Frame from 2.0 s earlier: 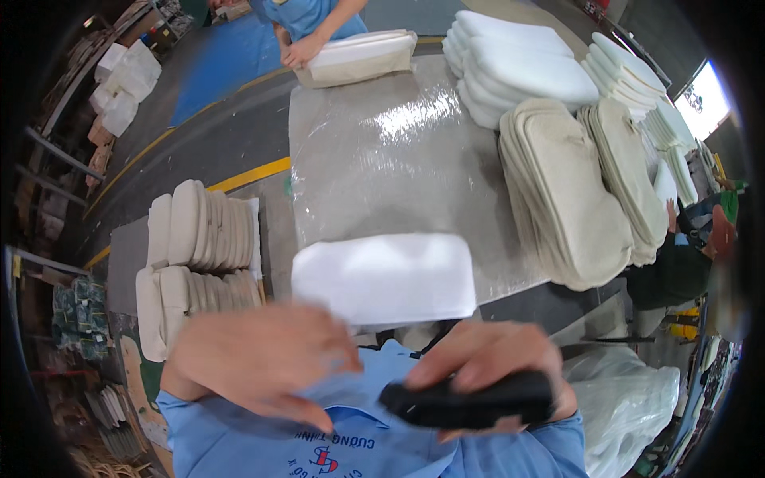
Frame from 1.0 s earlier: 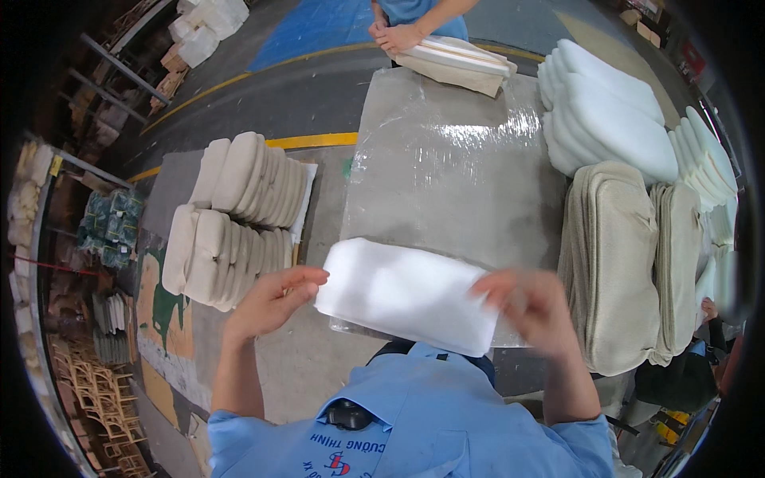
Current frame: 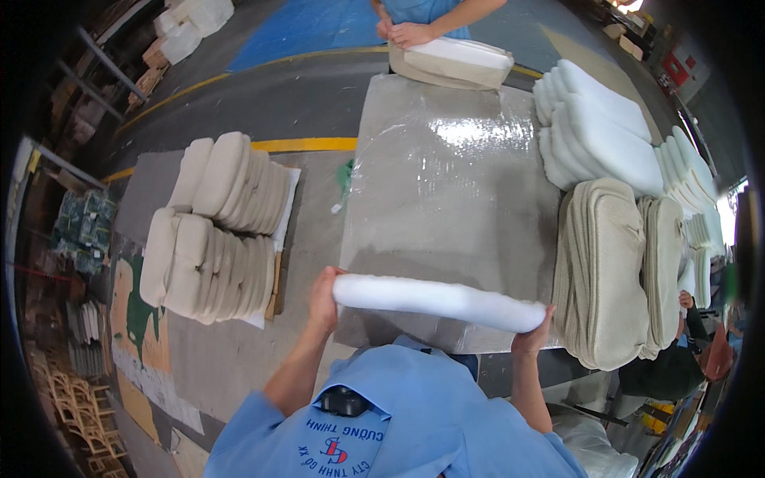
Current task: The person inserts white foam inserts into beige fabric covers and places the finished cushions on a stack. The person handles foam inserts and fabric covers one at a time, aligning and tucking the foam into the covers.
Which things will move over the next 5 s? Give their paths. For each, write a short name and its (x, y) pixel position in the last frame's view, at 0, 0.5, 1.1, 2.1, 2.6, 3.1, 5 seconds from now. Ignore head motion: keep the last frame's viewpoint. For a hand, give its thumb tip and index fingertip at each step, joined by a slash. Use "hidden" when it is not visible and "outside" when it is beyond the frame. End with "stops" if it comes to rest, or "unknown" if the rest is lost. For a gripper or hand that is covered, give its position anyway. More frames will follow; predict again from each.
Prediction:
white foam insert: (439, 300) (462, 311) (458, 312) (453, 316) (438, 332) (331, 319) (331, 319)
beige fabric cover: (617, 271) (617, 271) (617, 271) (630, 280) (639, 232) (536, 246) (510, 295)
left hand: (325, 265)/(345, 271) (383, 289)/(376, 288) (403, 300)/(399, 267) (416, 331)/(433, 301) (399, 345)/(421, 329) (436, 252)/(438, 255) (474, 306)/(498, 283)
right hand: (557, 306)/(537, 298) (547, 308)/(529, 306) (507, 309)/(504, 309) (614, 245)/(613, 241) (681, 237)/(676, 228) (626, 252)/(619, 241) (558, 298)/(561, 284)

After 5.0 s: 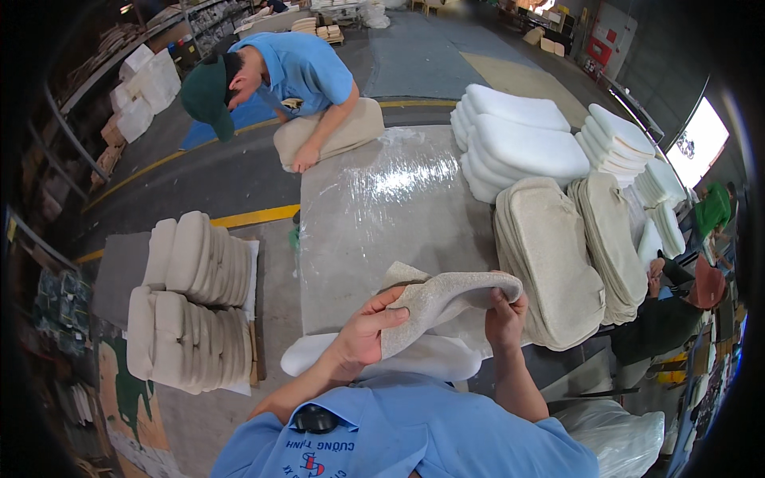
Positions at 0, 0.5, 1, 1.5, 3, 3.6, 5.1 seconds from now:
beige fabric cover: (445, 299) (455, 284) (396, 386) (388, 342) (395, 351) (395, 357) (371, 363)
left hand: (403, 311)/(424, 289) (350, 281)/(363, 272) (326, 337)/(352, 344) (327, 343)/(324, 336) (324, 351)/(330, 353) (327, 336)/(337, 328) (314, 369)/(326, 360)
right hand: (492, 290)/(492, 278) (555, 300)/(558, 285) (347, 311)/(344, 315) (346, 351)/(355, 364) (346, 348)/(338, 348) (323, 350)/(315, 350) (311, 357)/(317, 358)

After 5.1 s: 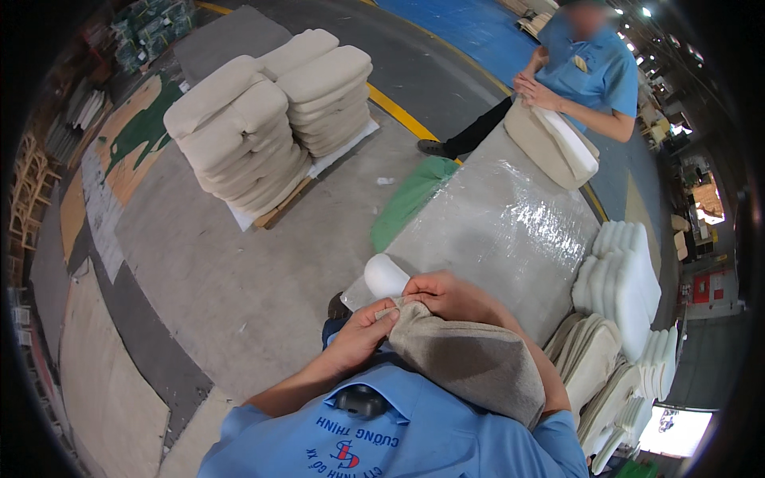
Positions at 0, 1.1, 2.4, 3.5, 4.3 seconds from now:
beige fabric cover: (469, 361) (428, 325) (415, 311) (435, 327) (388, 316)
left hand: (396, 311)/(411, 312) (370, 265)/(375, 269) (399, 278)/(411, 251) (396, 280)/(416, 270) (356, 208)/(370, 210)
right hand: (407, 299)/(407, 303) (373, 257)/(375, 256) (486, 407)/(488, 372) (453, 418)/(467, 416) (378, 406)/(390, 409)

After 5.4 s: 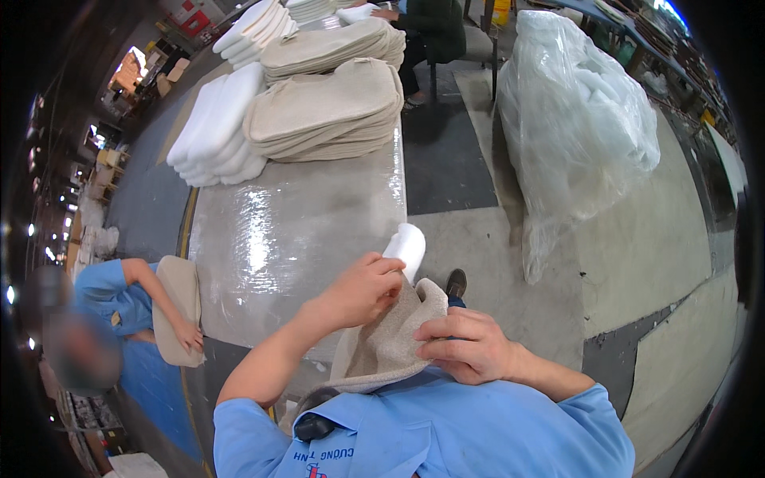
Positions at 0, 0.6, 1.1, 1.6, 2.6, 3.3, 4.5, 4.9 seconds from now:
white foam insert: (403, 253) (403, 253) (403, 253) (403, 253) (403, 253) (403, 253) (407, 233) (412, 233)
beige fabric cover: (388, 344) (378, 348) (375, 363) (394, 384) (366, 353) (369, 344) (356, 303) (369, 302)
left hand: (389, 299)/(405, 286) (399, 314)/(400, 318) (420, 324)/(435, 333) (443, 364)/(439, 359) (420, 328)/(401, 323) (421, 307)/(406, 306) (414, 263)/(428, 243) (416, 248)/(417, 245)
right hand: (433, 359)/(425, 351) (425, 363)/(419, 356) (413, 373)/(403, 368) (446, 353)/(425, 345) (429, 323)/(426, 304) (420, 315)/(418, 317) (409, 271)/(405, 267) (419, 258)/(414, 261)

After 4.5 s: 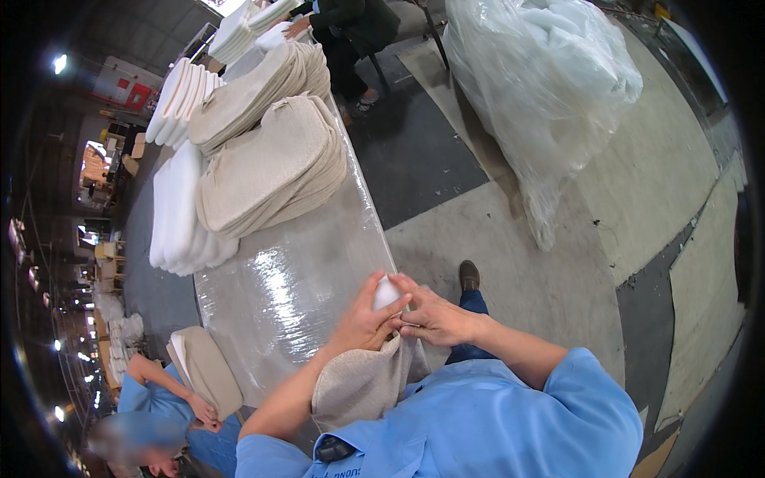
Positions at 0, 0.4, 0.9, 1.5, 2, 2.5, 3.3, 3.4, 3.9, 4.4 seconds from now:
white foam insert: (386, 295) (394, 289) (394, 284) (399, 289) (393, 337) (387, 351) (377, 373) (378, 372) (380, 367) (383, 356)
beige fabric cover: (359, 382) (372, 373) (371, 353) (381, 349) (408, 357) (410, 380) (408, 384) (409, 383) (412, 382) (417, 374)
left hand: (403, 323)/(411, 299) (401, 304)/(403, 295) (403, 288)/(408, 290) (400, 290)/(406, 294) (403, 295)/(411, 296) (377, 394)/(378, 394) (370, 414)/(371, 417) (369, 413)/(370, 416) (374, 404)/(383, 407) (369, 392)/(380, 392)
right hand: (401, 333)/(397, 326) (408, 313)/(405, 313) (412, 295)/(401, 301) (405, 298)/(399, 306) (421, 305)/(417, 311) (438, 303)/(431, 300) unknown

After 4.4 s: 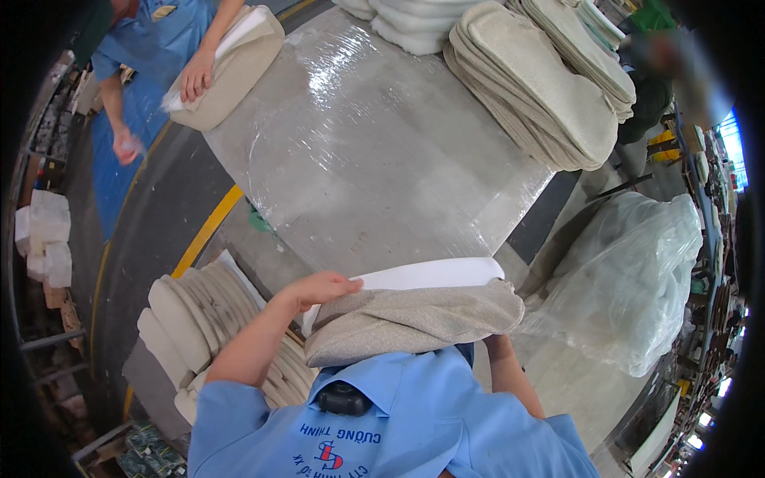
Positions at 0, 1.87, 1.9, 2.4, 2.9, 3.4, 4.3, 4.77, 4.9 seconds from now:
white foam insert: (409, 277) (462, 301) (464, 299) (470, 295) (476, 297) (476, 297) (318, 293) (321, 275) (305, 290)
beige fabric cover: (412, 321) (428, 334) (430, 331) (428, 328) (412, 323) (403, 324) (396, 310) (404, 284) (391, 292)
left hand: (358, 285)/(357, 293) (449, 289)/(440, 284) (449, 289)/(440, 283) (457, 293)/(444, 287) (419, 289)/(403, 285) (408, 277)/(386, 279) (380, 348)/(378, 319) (384, 298)/(383, 284) (369, 299)/(370, 283)

